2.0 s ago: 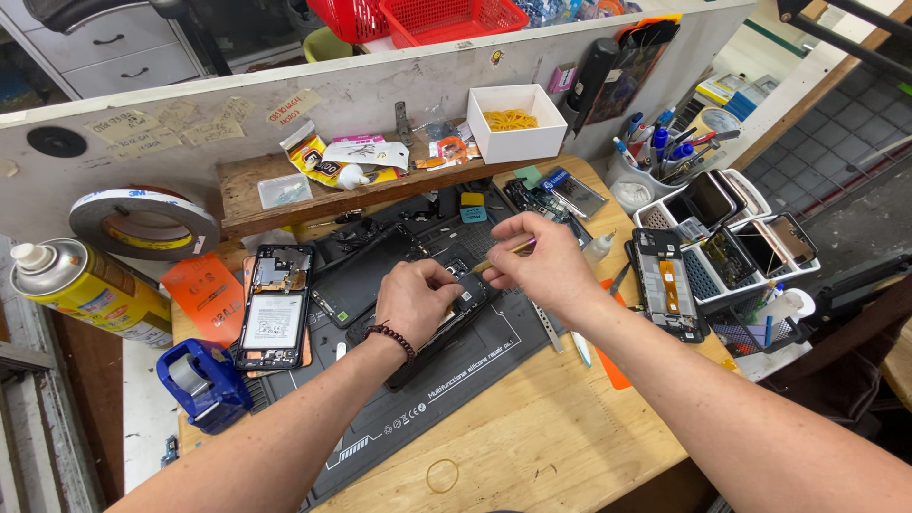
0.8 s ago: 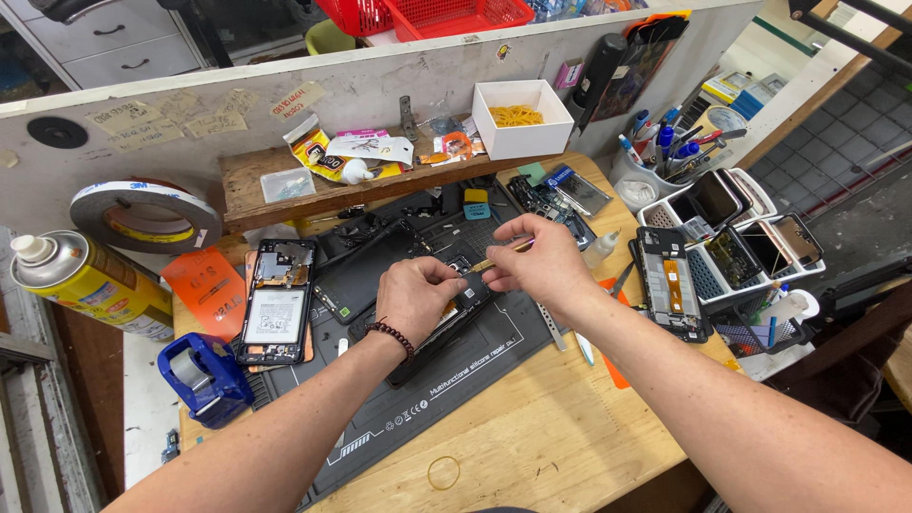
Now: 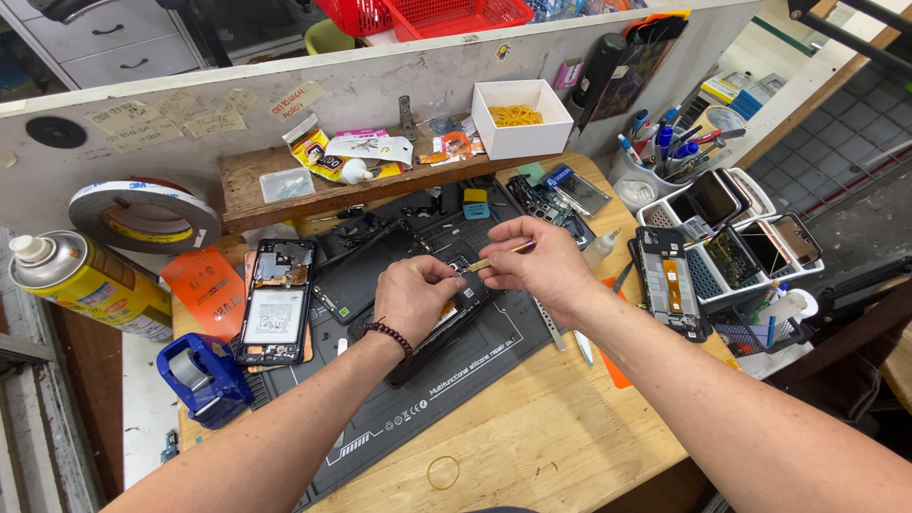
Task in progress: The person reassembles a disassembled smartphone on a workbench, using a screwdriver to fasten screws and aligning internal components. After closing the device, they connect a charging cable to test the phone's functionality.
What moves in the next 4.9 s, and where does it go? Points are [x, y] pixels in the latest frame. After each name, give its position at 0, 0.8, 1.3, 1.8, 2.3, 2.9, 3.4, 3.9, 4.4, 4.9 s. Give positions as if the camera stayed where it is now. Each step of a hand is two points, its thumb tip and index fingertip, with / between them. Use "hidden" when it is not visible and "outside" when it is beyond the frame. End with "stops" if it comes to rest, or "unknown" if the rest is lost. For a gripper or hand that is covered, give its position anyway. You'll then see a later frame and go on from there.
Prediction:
gold and purple precision screwdriver: [502, 255] [501, 251] [502, 247] [491, 238] [468, 228] [457, 229] [456, 225] [463, 202] [461, 215] [487, 211]
opened black smartphone with orange flex cable: [445, 309] [444, 307] [443, 309] [433, 303] [431, 302] [431, 302] [433, 301] [432, 291] [430, 285] [433, 294]
left hand: [460, 282]/[451, 280] [462, 281]/[453, 280] [461, 284]/[450, 272] [462, 318]/[452, 281] [461, 318]/[451, 282] [461, 317]/[452, 282] [462, 317]/[451, 282] [460, 310]/[452, 275] [460, 305]/[451, 271] [444, 257]/[428, 239]
right hand: [491, 254]/[491, 236] [489, 249]/[491, 234] [489, 245]/[491, 230] [482, 239]/[480, 225] [464, 239]/[464, 222] [467, 240]/[462, 226] [460, 238]/[457, 220] [463, 200]/[461, 188] [463, 219]/[456, 204] [480, 206]/[483, 198]

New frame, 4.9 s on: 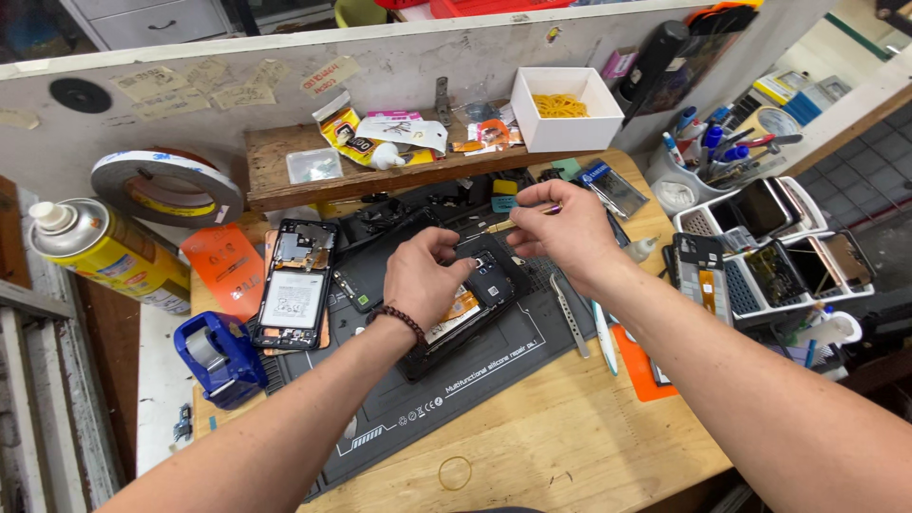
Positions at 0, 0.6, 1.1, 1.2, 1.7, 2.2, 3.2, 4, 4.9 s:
gold and purple precision screwdriver: [522, 218] [530, 240] [526, 242] [522, 239] [525, 238] [531, 234] [503, 222] [498, 215] [497, 211]
left hand: [471, 263]/[455, 242] [474, 263]/[466, 260] [477, 270]/[471, 266] [476, 271]/[472, 267] [483, 280]/[470, 253] [485, 324]/[481, 285] [484, 323]/[481, 286] [485, 324]/[481, 285] [483, 313]/[481, 276]
right hand: [515, 212]/[519, 203] [523, 233]/[524, 222] [518, 240]/[513, 219] [514, 239]/[508, 220] [517, 238]/[513, 220] [528, 233]/[524, 215] [496, 230]/[497, 211] [500, 226]/[493, 211] [495, 208]/[496, 196]

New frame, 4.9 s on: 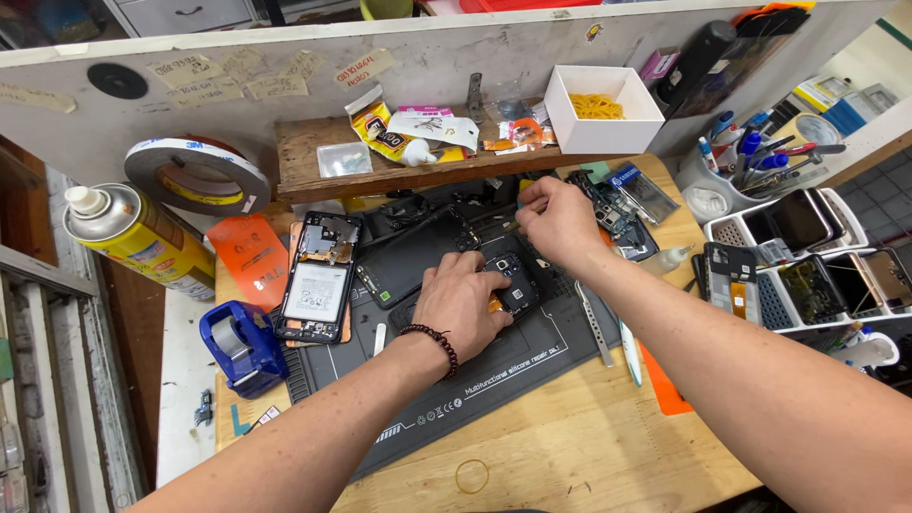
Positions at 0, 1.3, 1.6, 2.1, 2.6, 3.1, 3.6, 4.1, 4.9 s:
gold and purple precision screwdriver: [524, 217] [560, 242] [560, 242] [557, 240] [576, 247] [540, 242] [507, 229] stops
opened black smartphone with orange flex cable: [477, 296] [481, 315] [483, 313] [484, 313] [482, 304] stops
left hand: [506, 322]/[506, 284] [500, 263]/[491, 261] [501, 272]/[493, 267] [510, 281]/[502, 271] [510, 334]/[478, 270] stops
right hand: [522, 214]/[523, 201] [553, 228]/[555, 224] [550, 233]/[552, 215] [547, 243]/[539, 219] [573, 243]/[571, 221] [537, 244]/[534, 221] [514, 236]/[501, 221] [516, 242]/[507, 220] [511, 237]/[501, 213]

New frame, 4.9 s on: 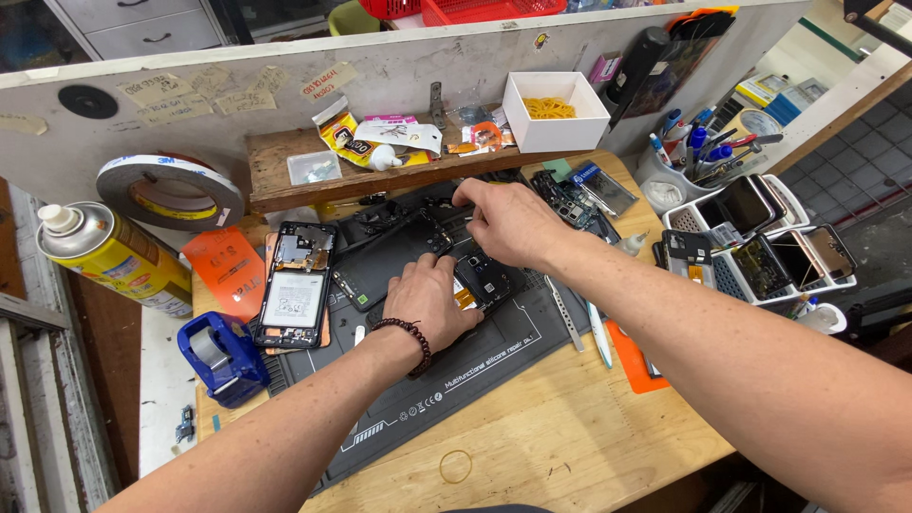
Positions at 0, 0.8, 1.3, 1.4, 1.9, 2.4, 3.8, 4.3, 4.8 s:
gold and purple precision screwdriver: [473, 217] [571, 231] [564, 236] [567, 234] [559, 226] [546, 217] [547, 251] [543, 272] [543, 268]
left hand: [479, 318]/[451, 263] [459, 225]/[466, 221] [462, 227]/[466, 228] [464, 223]/[466, 223] [460, 234]/[454, 227] [466, 226]/[470, 220] [490, 273]/[498, 240] [489, 326]/[456, 282] [494, 320]/[456, 270]
right hand: [475, 224]/[465, 204] [567, 224]/[567, 218] [564, 228]/[564, 223] [567, 227]/[568, 222] [558, 218]/[559, 206] [547, 215]/[547, 186] [542, 253]/[532, 226] [544, 280]/[536, 255] [540, 274]/[536, 251]

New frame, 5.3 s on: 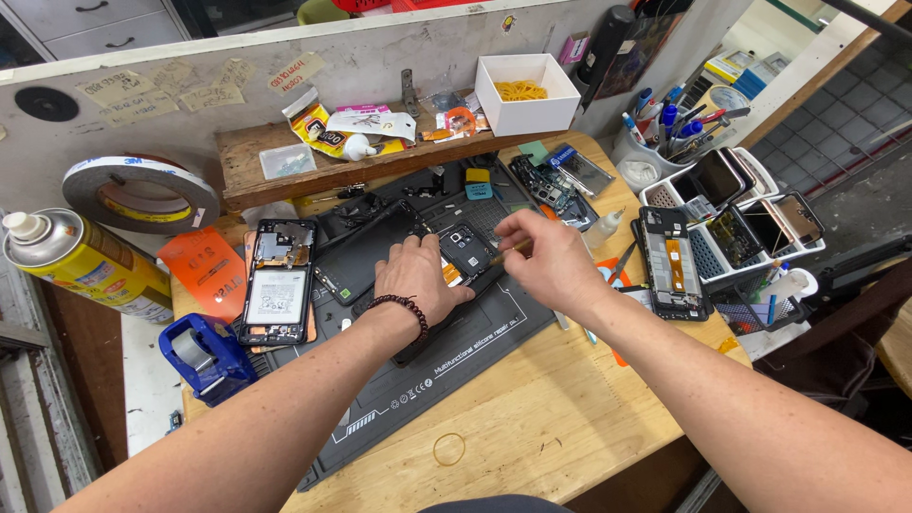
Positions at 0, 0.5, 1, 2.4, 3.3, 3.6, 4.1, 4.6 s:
gold and purple precision screwdriver: [512, 249] [501, 249] [498, 241] [523, 265] [520, 286] [520, 286] [524, 246] [549, 204]
left hand: [473, 300]/[434, 252] [471, 299]/[434, 253] [462, 278]/[432, 243] [453, 289]/[426, 254] [459, 287]/[467, 249] [451, 285]/[477, 250] stops
right hand: [510, 252]/[503, 233] [505, 255]/[499, 236] [502, 250]/[499, 233] [530, 268]/[531, 259] [491, 246]/[496, 247] [524, 261]/[519, 239] [525, 231]/[513, 217] [547, 194]/[540, 200]

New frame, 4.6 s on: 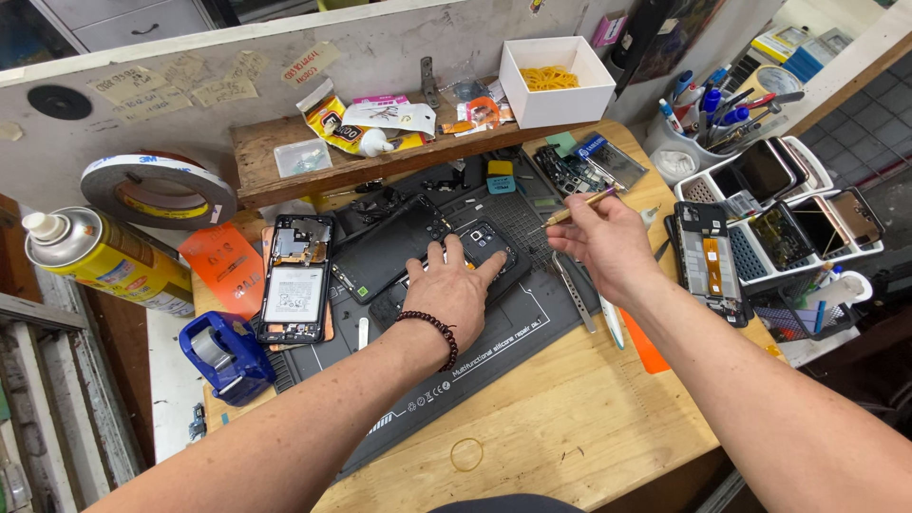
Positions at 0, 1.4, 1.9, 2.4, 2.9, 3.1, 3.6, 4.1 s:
gold and purple precision screwdriver: [577, 208] [527, 220] [508, 232] [528, 221] [520, 213] [521, 218] [523, 218] [540, 223]
right hand: [575, 198]/[567, 203] [513, 235]/[517, 198] [507, 243]/[497, 204] [513, 232]/[520, 199] [508, 224]/[524, 207] [511, 228]/[523, 206] [514, 229]/[522, 206] [530, 232]/[534, 206]

